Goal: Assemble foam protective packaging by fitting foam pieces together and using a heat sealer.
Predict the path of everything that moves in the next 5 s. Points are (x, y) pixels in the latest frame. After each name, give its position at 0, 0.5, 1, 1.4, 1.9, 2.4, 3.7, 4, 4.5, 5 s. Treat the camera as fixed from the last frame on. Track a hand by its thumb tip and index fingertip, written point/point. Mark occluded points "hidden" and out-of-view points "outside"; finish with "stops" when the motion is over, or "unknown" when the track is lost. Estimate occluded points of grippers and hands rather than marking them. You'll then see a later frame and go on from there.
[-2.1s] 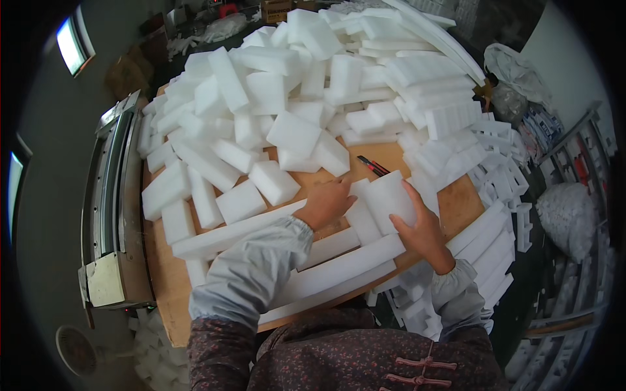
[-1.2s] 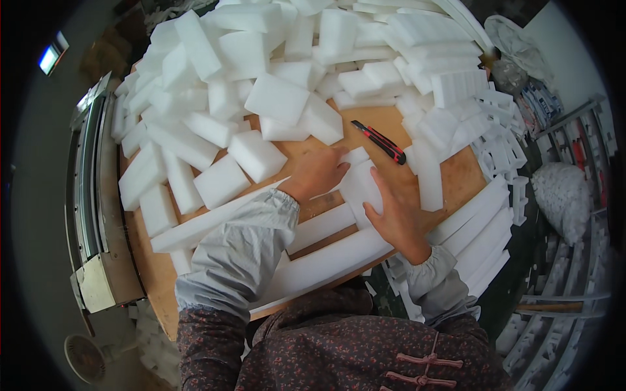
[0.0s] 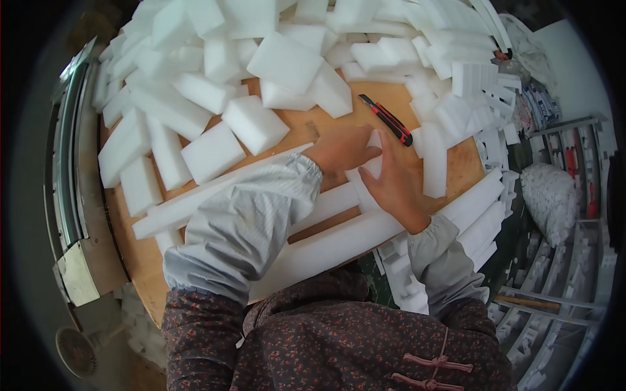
square white foam block: (370, 174) (375, 178) (373, 176) (369, 172) (371, 189) (358, 180) stops
square white foam block: hidden hidden hidden hidden (105, 112) (105, 112) (105, 99) (76, 134) (52, 206) (58, 225)
left hand: (381, 154)/(368, 133) (383, 158)/(366, 145) (383, 161)/(367, 141) (381, 158)/(367, 142) (173, 149)/(167, 134) (129, 205)/(123, 198) (113, 113)/(104, 105) (95, 159)/(81, 145) (127, 239)/(113, 239) (128, 242)/(118, 240)
right hand: (365, 171)/(386, 128) (372, 183)/(391, 165) (374, 170)/(390, 124) (369, 167)/(382, 127) (378, 152)/(394, 116) (283, 91)/(274, 44) (313, 53)/(301, 7) (146, 108)/(145, 58) (70, 189)/(59, 174) (76, 200)/(54, 206)

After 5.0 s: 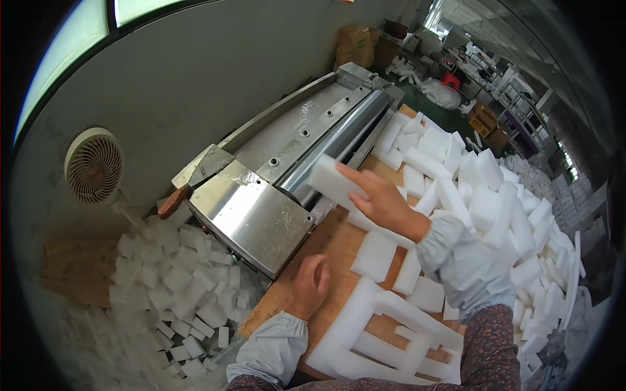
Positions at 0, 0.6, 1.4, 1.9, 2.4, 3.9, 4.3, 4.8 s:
square white foam block: (337, 182) (340, 174) (318, 150) (371, 240) (357, 296) (374, 313) (374, 310) (365, 331)
left hand: (326, 266)/(324, 255) (319, 263)/(318, 252) (326, 265)/(325, 256) (320, 255)/(323, 254) (342, 280)/(334, 262) (370, 314)/(356, 308) (371, 309)/(356, 303) (351, 368)/(336, 334)
right hand: (357, 197)/(342, 163) (347, 191)/(338, 162) (324, 134)/(317, 130) (368, 253)/(364, 240) (397, 297)/(404, 276) (379, 283)/(370, 291) (382, 287)/(376, 294) (352, 341)/(351, 332)

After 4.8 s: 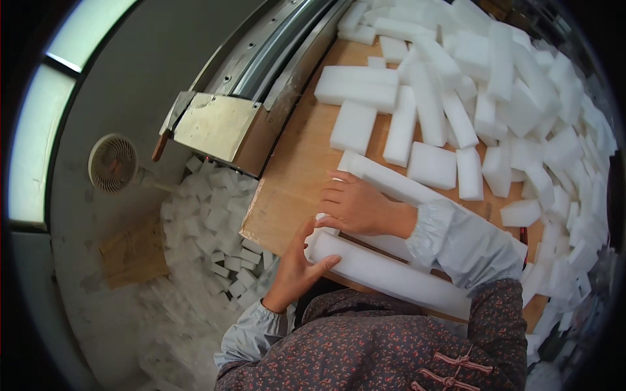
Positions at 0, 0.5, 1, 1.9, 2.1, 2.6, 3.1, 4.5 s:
square white foam block: (522, 269) (522, 269) (522, 269) (522, 269) (522, 269) (522, 269) (508, 275) (547, 325)
square white foam block: (331, 207) (350, 195) (348, 185) (347, 180) (345, 178) (349, 192) (350, 200) (432, 257)
ladder-shaped white foam frame: (421, 239) (421, 239) (421, 239) (421, 239) (421, 239) (421, 239) (422, 247) (483, 242)
left hand: (335, 258)/(313, 217) (348, 222)/(334, 208) (354, 215)/(337, 211) (365, 194)/(349, 191) (360, 191)/(345, 189) (357, 182)/(360, 139) (345, 178)/(351, 153) (311, 243)/(265, 198)
right hand: (323, 221)/(323, 211) (351, 220)/(342, 226) (353, 221)/(343, 226) (356, 157)/(359, 168) (351, 168)/(357, 168) (504, 231)/(522, 209) (496, 258)/(512, 243) (513, 312)/(537, 297)

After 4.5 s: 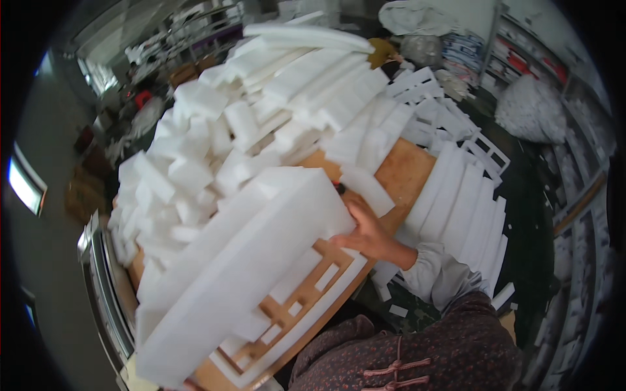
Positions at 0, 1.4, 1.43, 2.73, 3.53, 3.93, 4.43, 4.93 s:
short white foam strip: (368, 191) (368, 191) (368, 191) (368, 183) (326, 239) (323, 235) (313, 234) (320, 241)
short white foam strip: (174, 250) (174, 250) (174, 250) (174, 250) (174, 250) (174, 250) (175, 250) (163, 282)
left hand: (185, 380)/(164, 383) (234, 323)/(220, 311) (234, 324)/(221, 312) (233, 330)/(225, 322) (241, 330)/(232, 321) (243, 326)/(233, 318) (189, 260)/(185, 266) (189, 290)/(178, 294)
right hand: (332, 240)/(332, 203) (380, 163)/(388, 151) (378, 168)/(386, 155) (376, 204)/(379, 177) (339, 244)/(337, 226) (335, 255)/(328, 228) (315, 248)/(309, 228) (278, 281)/(267, 264)

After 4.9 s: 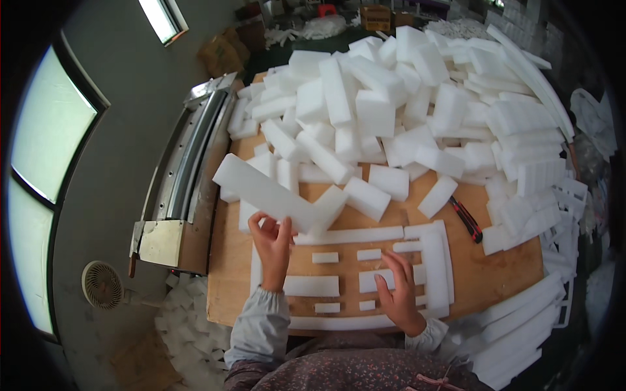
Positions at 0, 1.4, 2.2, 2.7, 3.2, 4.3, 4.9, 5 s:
short white foam strip: (266, 193) (347, 281) (346, 276) (347, 278) (347, 278) (346, 272) (347, 278) (346, 279)
short white foam strip: (244, 171) (244, 171) (264, 147) (258, 145) (221, 168) (251, 269) stops
left hand: (288, 219)/(272, 213) (325, 288)/(323, 276) (281, 131)/(273, 127) (276, 131)/(270, 130) (210, 164)/(217, 152) (259, 268)/(253, 249) (272, 269)/(254, 249) (272, 267)/(254, 247)
right hand: (380, 278)/(385, 257) (346, 276)/(350, 255) (356, 274)/(356, 261) (364, 268)/(362, 257) (360, 288)/(355, 275) (356, 309)/(356, 299) (375, 307)/(379, 296) (404, 301)/(410, 289)

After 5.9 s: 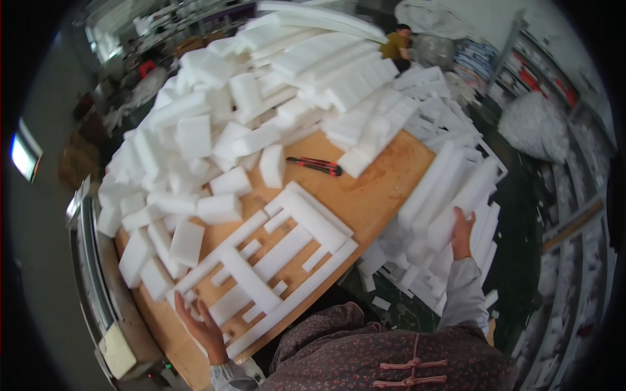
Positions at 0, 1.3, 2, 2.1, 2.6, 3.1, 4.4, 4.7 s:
long white foam bar: (462, 205) (73, 312) (80, 340) (84, 330) (89, 308) (76, 311) (111, 301) (134, 347)
left hand: (202, 301)/(181, 291) (112, 352)/(89, 330) unknown
right hand: (452, 209)/(469, 208) (158, 214)/(132, 194) (99, 313)/(80, 310) (107, 302)/(87, 301) (179, 239)/(149, 236) (130, 268)/(105, 262) (210, 238)/(168, 221) (295, 232)/(266, 206)

